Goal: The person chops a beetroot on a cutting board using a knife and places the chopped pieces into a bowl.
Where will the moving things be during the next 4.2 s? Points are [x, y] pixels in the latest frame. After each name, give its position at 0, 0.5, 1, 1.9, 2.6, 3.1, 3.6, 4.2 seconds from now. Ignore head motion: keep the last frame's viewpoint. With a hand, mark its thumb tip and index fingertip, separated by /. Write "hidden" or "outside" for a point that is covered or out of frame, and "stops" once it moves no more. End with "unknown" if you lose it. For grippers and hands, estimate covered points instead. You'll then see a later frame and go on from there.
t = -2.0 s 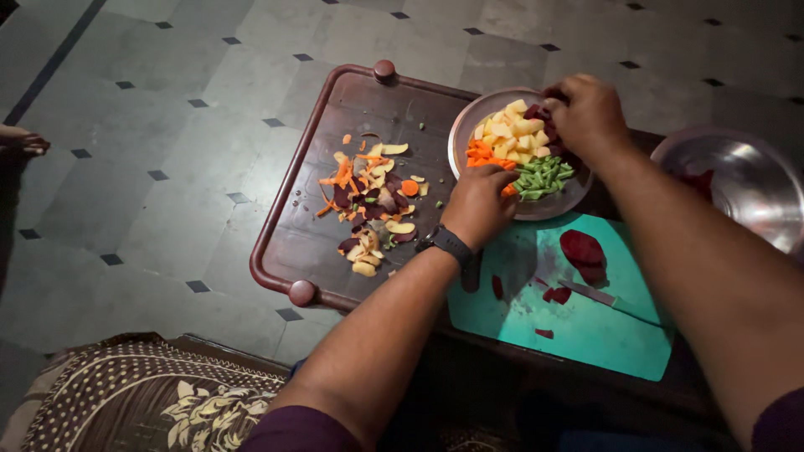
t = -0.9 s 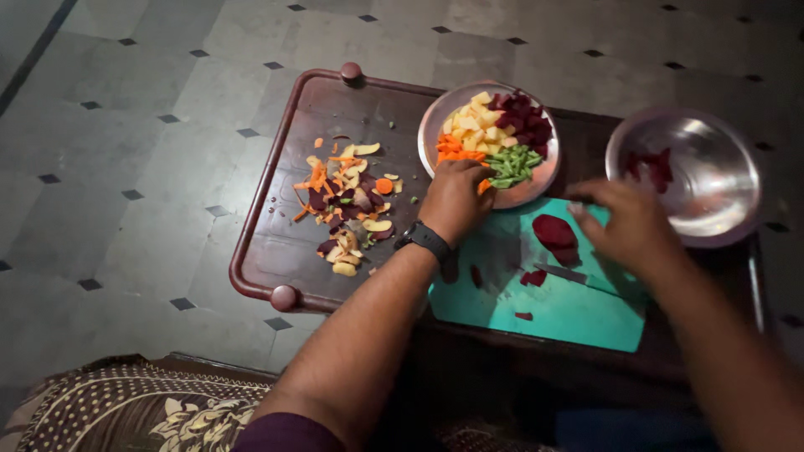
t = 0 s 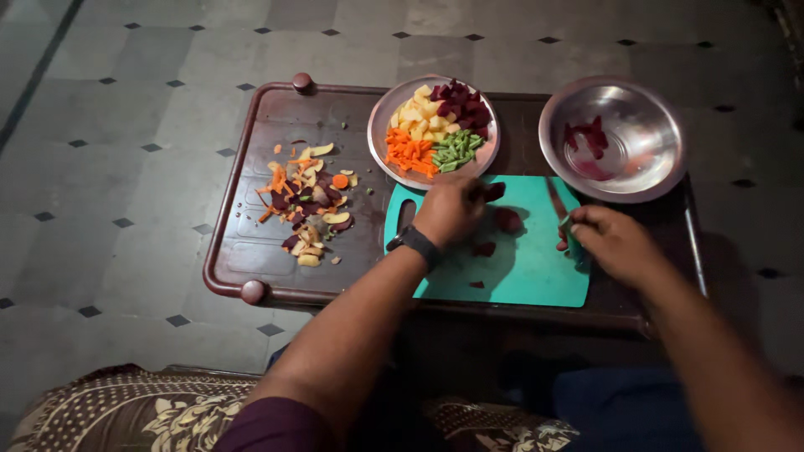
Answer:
knife with green handle: [565, 222] [504, 230] [499, 221] [496, 238] [466, 236] [476, 261] [468, 243] [470, 252]
stack of beetroot slices: [491, 192] [450, 209] [455, 213] [457, 224] stops
left hand: [481, 200]/[483, 188] [449, 221]/[445, 205] [456, 221]/[462, 205] [453, 238]/[453, 213] stops
right hand: [569, 227]/[559, 226] [514, 248]/[506, 224] [496, 229]/[495, 219] [490, 241]/[505, 249] [469, 234]/[482, 244] [482, 268]/[493, 274] [470, 244]/[480, 251] [481, 269]/[485, 266]

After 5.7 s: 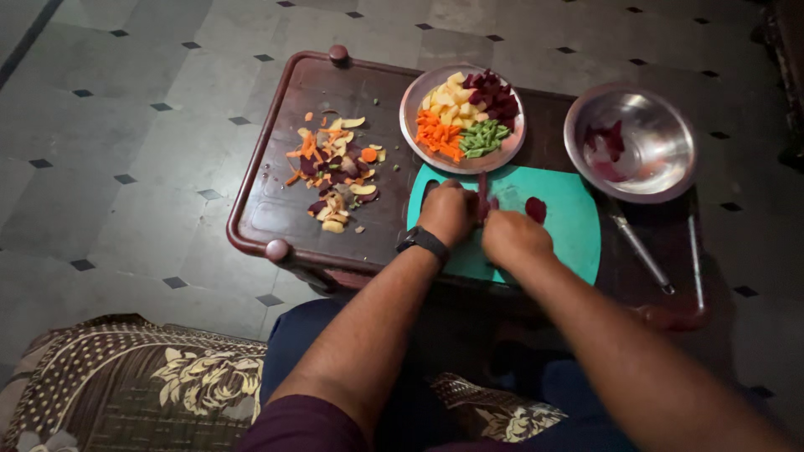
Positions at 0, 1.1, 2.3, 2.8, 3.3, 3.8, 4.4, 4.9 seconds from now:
knife with green handle: [484, 212] [486, 207] [487, 210] [488, 211] [499, 228] [487, 207] [486, 211] [491, 223]
right hand: [495, 232]/[495, 232] [493, 225]/[494, 230] [487, 223]/[493, 234] [490, 236]/[492, 239] [501, 250]/[513, 244] [484, 229]/[486, 202] [488, 242]/[482, 213] [497, 245]/[496, 217]

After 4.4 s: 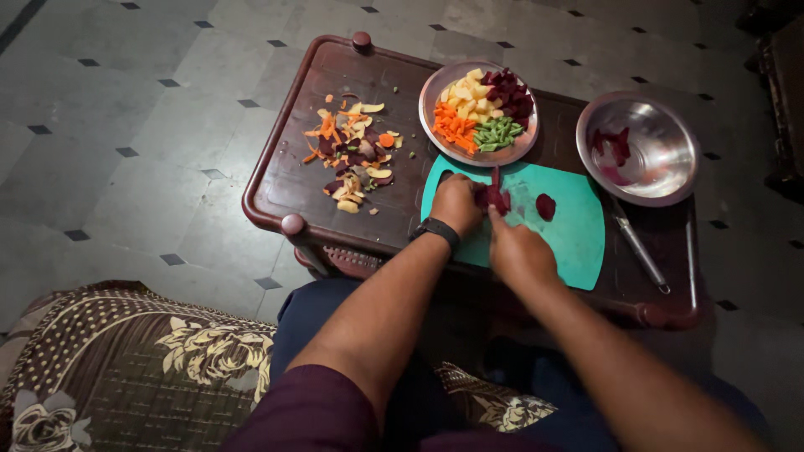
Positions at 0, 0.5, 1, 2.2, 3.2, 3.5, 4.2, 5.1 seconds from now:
knife with green handle: [495, 207] [500, 218] [495, 201] [496, 205] [499, 217] [496, 224] [555, 246] [559, 241]
left hand: [485, 204]/[483, 187] [486, 208]/[482, 190] [483, 197]/[483, 194] [479, 205]/[480, 194] [489, 228]/[493, 206] [487, 222]/[491, 206] [474, 208]/[487, 186] [486, 210]/[490, 183]
right hand: [495, 237]/[490, 209] [505, 240]/[505, 212] [489, 224]/[489, 200] [492, 232]/[491, 204] [495, 249]/[495, 223] [496, 262]/[496, 232] [558, 255]/[560, 235] [490, 222]/[502, 176]

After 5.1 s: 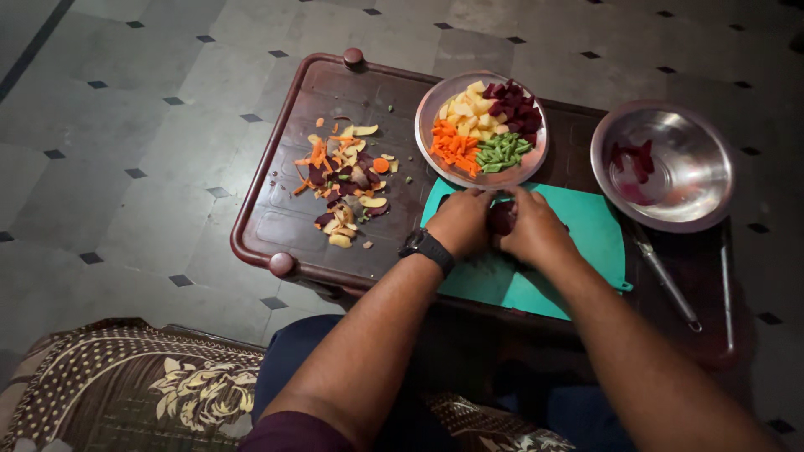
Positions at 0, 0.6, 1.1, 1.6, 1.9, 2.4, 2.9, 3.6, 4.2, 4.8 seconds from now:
knife with green handle: [580, 274] [580, 274] [580, 274] [580, 274] [580, 274] [580, 274] [580, 274] [580, 274] [580, 274] [566, 255]
stack of beetroot slices: [500, 218] [496, 217] [512, 199] [504, 195] [499, 221] [497, 211] [514, 191] [649, 105] [635, 146] [635, 146]
left hand: [491, 229]/[495, 200] [495, 223]/[495, 214] [495, 203]/[496, 193] [489, 189]/[498, 202] [464, 256]/[471, 226] [472, 217]/[468, 211] [502, 189]/[501, 185] [634, 113]/[631, 104] [636, 102]/[632, 112] [529, 235]/[526, 215]
right hand: [497, 241]/[509, 191] [497, 237]/[499, 210] [505, 217]/[506, 198] [489, 206]/[494, 196] [502, 219]/[508, 210] [500, 220]/[496, 200] [507, 203]/[509, 192] [643, 118]/[651, 107] [686, 108]/[682, 101] [571, 250]/[579, 222]

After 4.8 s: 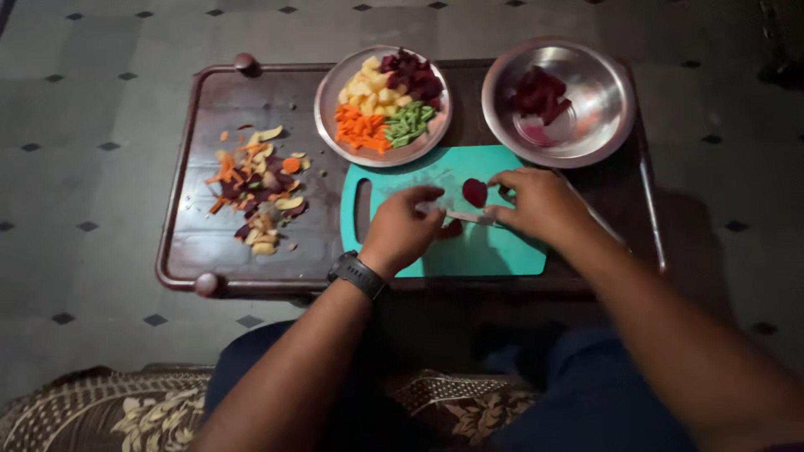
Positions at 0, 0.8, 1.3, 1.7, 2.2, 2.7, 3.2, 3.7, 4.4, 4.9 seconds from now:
knife with green handle: [486, 221] [494, 227] [515, 208] [486, 211] [456, 217] [451, 219] [444, 234] [444, 235] [493, 242] [447, 181]
round beetroot slice: [475, 192] [415, 198] [424, 203] [434, 199] [431, 200] [432, 200] [435, 197] stops
left hand: [437, 211]/[435, 191] [407, 201]/[403, 186] [417, 211]/[422, 205] [415, 204]/[414, 193] [419, 211]/[417, 197] [419, 207]/[416, 199] [417, 203]/[416, 198] [419, 207]/[418, 196] [431, 212]/[425, 194] [425, 199]/[420, 195]
right hand: [488, 216]/[493, 185] [488, 227]/[495, 198] [528, 224]/[532, 211] [483, 226]/[484, 214] [453, 229]/[452, 202] [446, 230]/[447, 202] [443, 248]/[444, 224] [441, 249]/[441, 222] [493, 259]/[493, 231] [436, 198]/[449, 182]

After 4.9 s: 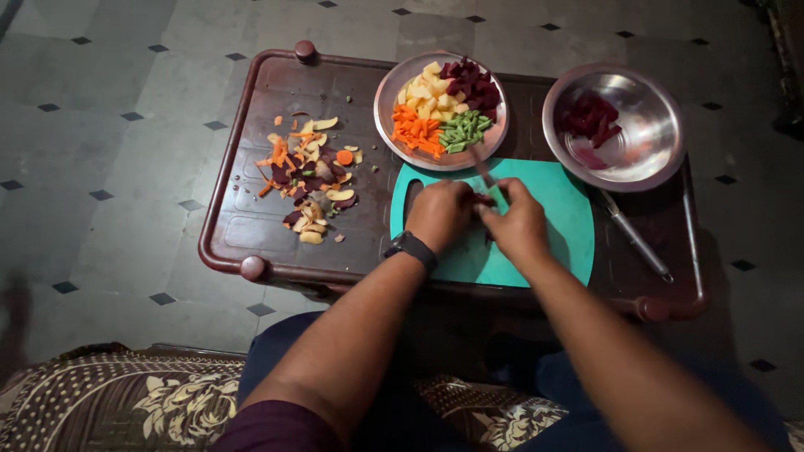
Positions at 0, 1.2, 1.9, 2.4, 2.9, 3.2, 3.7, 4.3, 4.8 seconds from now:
knife with green handle: [494, 187] [537, 221] [579, 196] [526, 221] [527, 191] [511, 221] [503, 201] [517, 233] [496, 212]
left hand: [475, 201]/[469, 197] [480, 204]/[489, 195] [488, 212]/[479, 195] [486, 214]/[494, 202] [482, 202]/[471, 197] [489, 201]/[485, 193] [493, 201]/[484, 199] [485, 204]/[482, 199] [480, 206]/[481, 203]
right hand: [484, 202]/[497, 188] [528, 235]/[532, 226] [562, 199]/[571, 193] [518, 227]/[526, 220] [520, 191]/[523, 180] [513, 227]/[513, 205] [505, 217]/[499, 194] [519, 245]/[517, 222] [497, 232]/[497, 202]

